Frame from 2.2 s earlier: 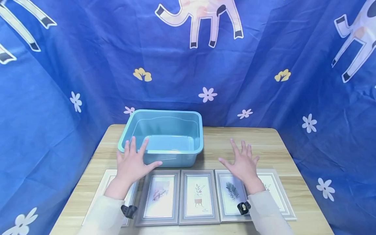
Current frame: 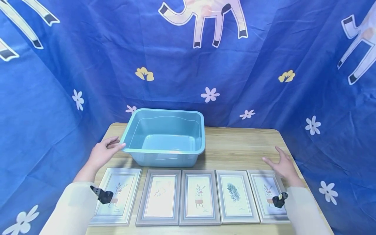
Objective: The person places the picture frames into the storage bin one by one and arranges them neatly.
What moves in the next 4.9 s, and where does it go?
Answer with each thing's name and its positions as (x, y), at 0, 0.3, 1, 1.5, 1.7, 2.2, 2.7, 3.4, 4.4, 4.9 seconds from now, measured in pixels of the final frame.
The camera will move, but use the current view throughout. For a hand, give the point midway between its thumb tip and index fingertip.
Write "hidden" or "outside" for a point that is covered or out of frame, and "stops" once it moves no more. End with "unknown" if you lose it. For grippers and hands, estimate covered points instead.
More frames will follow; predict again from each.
cream picture frame with potted plant print: (270, 195) (270, 195) (270, 195) (270, 195) (270, 195) (270, 195) (270, 195) (272, 194) (279, 191) (279, 190)
right hand: (262, 153) (266, 157) (269, 165) (271, 171) (271, 172) (269, 173) (269, 174) (271, 173) (278, 165) (279, 166)

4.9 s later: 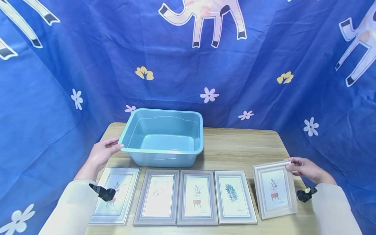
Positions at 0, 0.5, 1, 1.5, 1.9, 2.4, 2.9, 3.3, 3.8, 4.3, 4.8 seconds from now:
cream picture frame with potted plant print: (275, 189) (275, 183) (273, 173) (265, 159) (255, 147) (246, 132) (237, 119) (227, 112) (210, 113) (202, 117) (199, 121)
right hand: (276, 166) (277, 159) (277, 150) (272, 140) (264, 133) (256, 124) (248, 114) (239, 109) (220, 109) (209, 114) (200, 120)

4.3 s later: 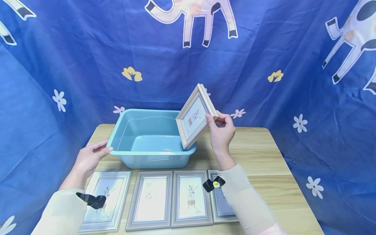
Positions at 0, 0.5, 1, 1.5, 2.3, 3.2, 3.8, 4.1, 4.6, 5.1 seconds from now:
cream picture frame with potted plant print: (195, 117) (192, 121) (189, 125) (188, 128) (189, 130) stops
right hand: (202, 113) (193, 120) (188, 125) (183, 130) (180, 134) (179, 139) (180, 138) (181, 139) (188, 147) (201, 152)

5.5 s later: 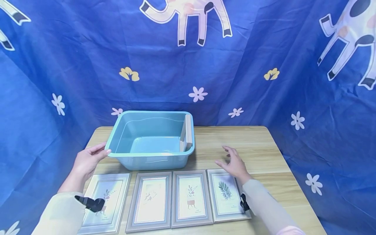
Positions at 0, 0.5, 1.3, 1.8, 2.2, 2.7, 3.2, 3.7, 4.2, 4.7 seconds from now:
gray picture frame with green leaf print: (227, 195) (227, 195) (227, 195) (227, 194) (227, 194) (230, 193) (232, 189) (231, 183) (232, 176) (232, 170)
right hand: (210, 154) (219, 160) (226, 172) (226, 174) (226, 174) (229, 171) (231, 166) (233, 158) (235, 152) (238, 149)

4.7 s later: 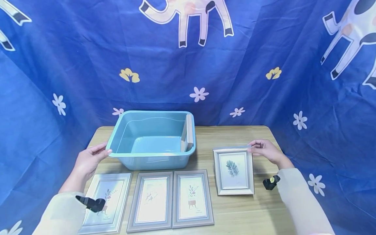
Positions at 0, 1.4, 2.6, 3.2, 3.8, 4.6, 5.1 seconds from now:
gray picture frame with green leaf print: (233, 171) (228, 135) (214, 101) (192, 102) (183, 111) (179, 126) (180, 129)
right hand: (239, 149) (241, 126) (228, 100) (202, 101) (184, 112) (172, 130) (170, 137)

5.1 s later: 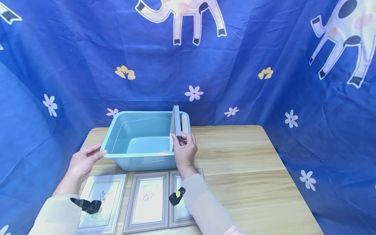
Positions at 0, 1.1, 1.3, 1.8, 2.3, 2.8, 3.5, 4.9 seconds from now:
right hand: (166, 136) (164, 142) (164, 143) (166, 142) (168, 143) (168, 143) (172, 144) (190, 167)

